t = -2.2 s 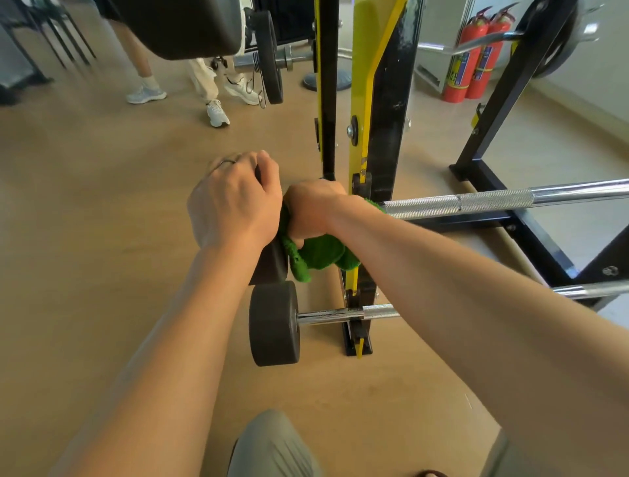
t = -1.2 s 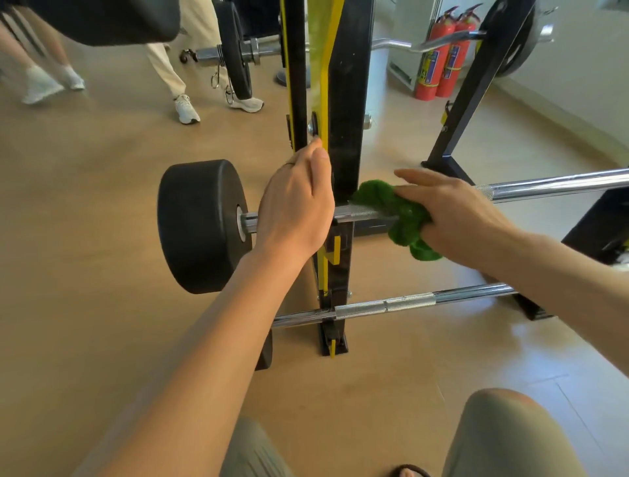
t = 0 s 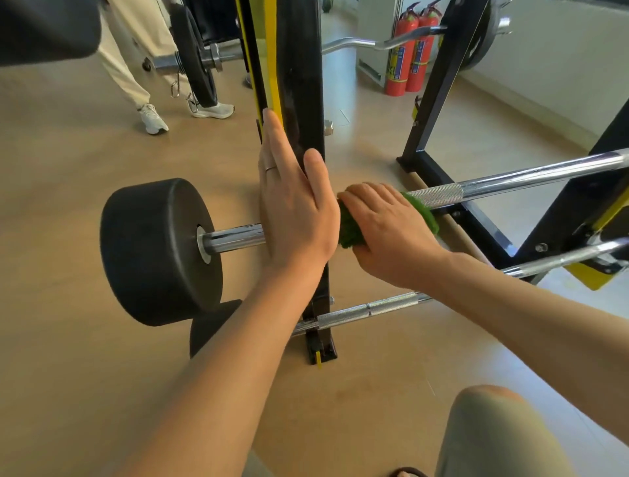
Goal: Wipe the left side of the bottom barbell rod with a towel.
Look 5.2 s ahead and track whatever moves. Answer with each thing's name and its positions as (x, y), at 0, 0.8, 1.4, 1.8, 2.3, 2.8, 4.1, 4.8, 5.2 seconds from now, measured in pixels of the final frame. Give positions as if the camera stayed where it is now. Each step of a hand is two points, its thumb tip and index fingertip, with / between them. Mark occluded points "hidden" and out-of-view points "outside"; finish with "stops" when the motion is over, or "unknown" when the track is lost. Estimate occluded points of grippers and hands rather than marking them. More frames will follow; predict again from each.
green towel: (381, 218) (399, 220) (377, 225) (444, 207) (451, 199) (455, 195) (480, 201) (407, 235) (416, 219)
left hand: (306, 148)/(266, 115) (307, 158)/(268, 123) (307, 157)/(269, 117) (312, 167)/(272, 121) (311, 159)/(277, 121) (383, 156)/(362, 116) (496, 200)/(470, 176) (438, 208)/(426, 199) (442, 229)/(395, 178)
right hand: (358, 242)/(344, 201) (337, 216)/(341, 207) (341, 223)/(334, 210) (409, 210)/(414, 196) (391, 211)/(392, 200) (389, 216)/(391, 202) (484, 209)/(477, 177) (499, 189)/(491, 178) (498, 184)/(493, 177)

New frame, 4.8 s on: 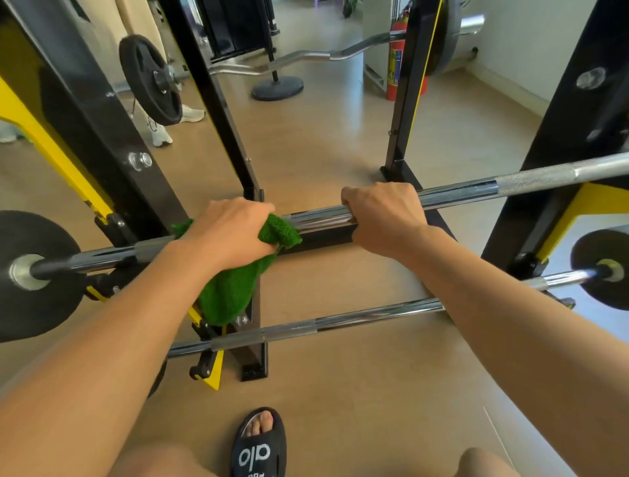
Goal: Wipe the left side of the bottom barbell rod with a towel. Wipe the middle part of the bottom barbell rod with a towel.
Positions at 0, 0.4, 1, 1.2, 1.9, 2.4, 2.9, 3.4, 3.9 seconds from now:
green towel: (239, 268) (253, 251) (328, 228) (338, 239) (375, 236) (361, 239) (413, 216) (468, 217) (477, 219)
left hand: (283, 239)/(269, 229) (275, 262)/(240, 206) (324, 231)/(322, 214) (349, 224)/(341, 203) (393, 223)/(375, 209) (396, 238)/(378, 229) (417, 213)/(411, 203) (502, 218)/(483, 204) (510, 222)/(483, 214)
right hand: (360, 218)/(351, 207) (361, 213)/(355, 205) (354, 214)/(348, 205) (361, 208)/(357, 197) (419, 202)/(417, 201) (419, 201)/(417, 203) (477, 202)/(471, 184) (510, 189)/(520, 186) (531, 187)/(543, 180)

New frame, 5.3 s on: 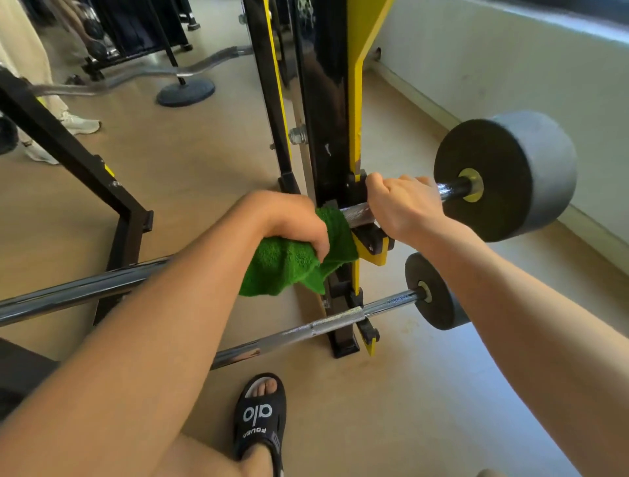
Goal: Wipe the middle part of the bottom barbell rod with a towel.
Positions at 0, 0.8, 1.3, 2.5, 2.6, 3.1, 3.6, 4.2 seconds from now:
green towel: (298, 258) (310, 233) (316, 253) (394, 200) (390, 204) (429, 226) (406, 208) (412, 174)
left hand: (323, 261)/(309, 252) (321, 234)/(313, 221) (347, 242)/(316, 230) (377, 237)/(347, 199) (379, 237)/(357, 205) (408, 194)/(392, 200) (396, 199)/(393, 196) (397, 194)/(389, 194)
right hand: (375, 185)/(376, 200) (377, 188)/(376, 198) (381, 184)/(381, 198) (439, 163)/(454, 180) (421, 172)/(420, 168) (399, 161)/(414, 187) (413, 160)/(423, 194) (396, 193)/(393, 191)

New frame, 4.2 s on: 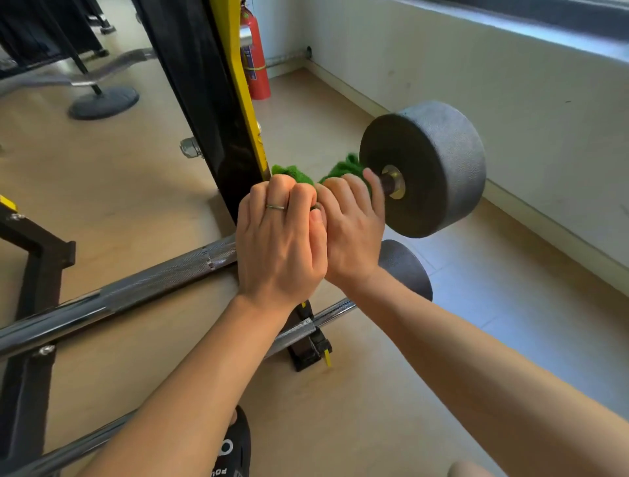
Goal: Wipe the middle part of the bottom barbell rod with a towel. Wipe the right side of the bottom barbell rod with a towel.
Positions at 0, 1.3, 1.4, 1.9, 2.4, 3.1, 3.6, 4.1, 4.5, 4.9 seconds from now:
green towel: (332, 177) (311, 182) (309, 176) (344, 228) (296, 205) (302, 199) (337, 171) (374, 294) (336, 297) (345, 323)
left hand: (312, 203)/(306, 202) (305, 207)/(301, 213) (306, 206)/(301, 212) (310, 205)/(295, 210) (223, 229)/(213, 233) (241, 236)/(237, 230) (302, 283)/(295, 286) (307, 326)/(305, 316) (341, 350)/(324, 330) (336, 343)/(320, 324)
right hand: (317, 199)/(316, 197) (332, 171)/(336, 198) (331, 185)/(326, 201) (322, 160)/(343, 198) (298, 186)/(314, 207) (321, 188)/(320, 199) (368, 166)/(362, 180) (370, 268)/(362, 269) (333, 293)/(332, 291) (322, 300)/(332, 307)

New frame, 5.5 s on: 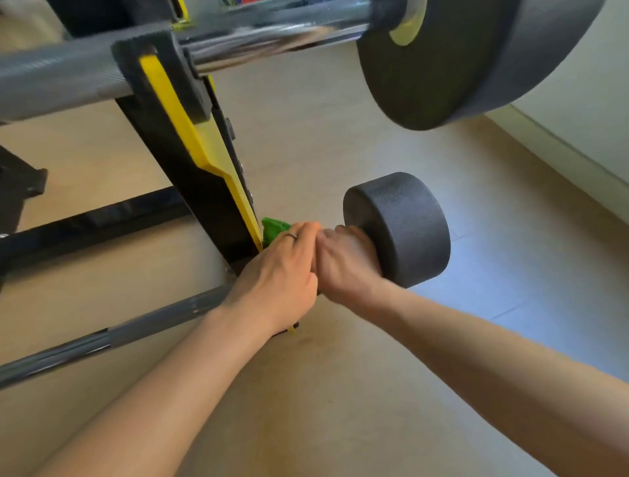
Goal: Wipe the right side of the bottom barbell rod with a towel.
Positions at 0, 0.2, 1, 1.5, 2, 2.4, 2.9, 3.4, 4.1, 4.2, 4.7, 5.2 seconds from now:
green towel: (278, 232) (350, 287) (345, 270) (340, 279) (340, 280) (319, 252) (288, 283) (242, 280) (249, 278) (249, 276) (230, 304) (249, 277)
left hand: (310, 261)/(319, 222) (331, 278)/(316, 226) (359, 260)/(343, 256) (371, 267)/(357, 263) (372, 271)/(359, 264) (299, 269)/(311, 238) (234, 294)/(265, 275) (249, 272)/(236, 277) (263, 292)/(230, 277) (251, 301)/(229, 283) (249, 324)/(233, 323) (241, 297)/(231, 289)
right hand: (306, 241)/(314, 251) (312, 244)/(312, 244) (365, 177)/(368, 205) (362, 176)/(367, 206) (365, 176)/(368, 204) (368, 175)/(376, 205) (359, 178)/(369, 202) (297, 251)/(293, 245) (295, 256)/(294, 261) (298, 258)/(295, 264) (294, 254)/(293, 261) (292, 255)/(292, 259)

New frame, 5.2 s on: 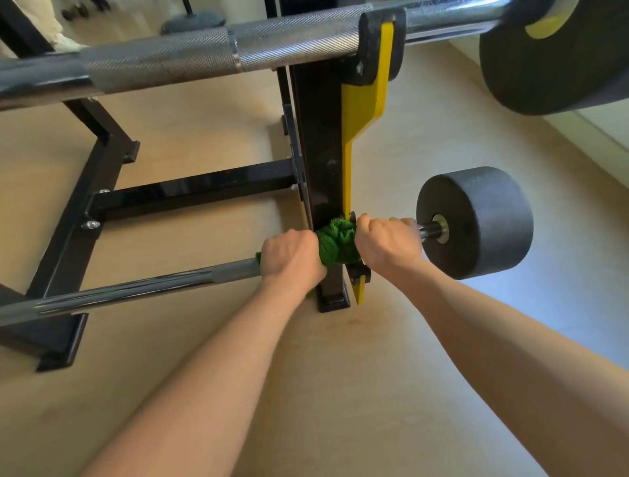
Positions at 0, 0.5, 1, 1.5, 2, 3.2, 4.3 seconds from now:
green towel: (326, 246) (323, 243) (307, 244) (325, 244) (317, 262) (301, 256) (400, 232)
left hand: (317, 262)/(309, 254) (320, 262)/(310, 246) (353, 272)/(324, 237) (329, 275)/(308, 246) (332, 278)/(313, 262) (298, 265)/(286, 247) (416, 214)/(403, 230)
right hand: (367, 233)/(366, 236) (368, 229)/(367, 234) (369, 226)/(365, 231) (365, 229)/(363, 233) (374, 227)/(370, 231) (433, 179)/(398, 191) (472, 136)/(432, 146)

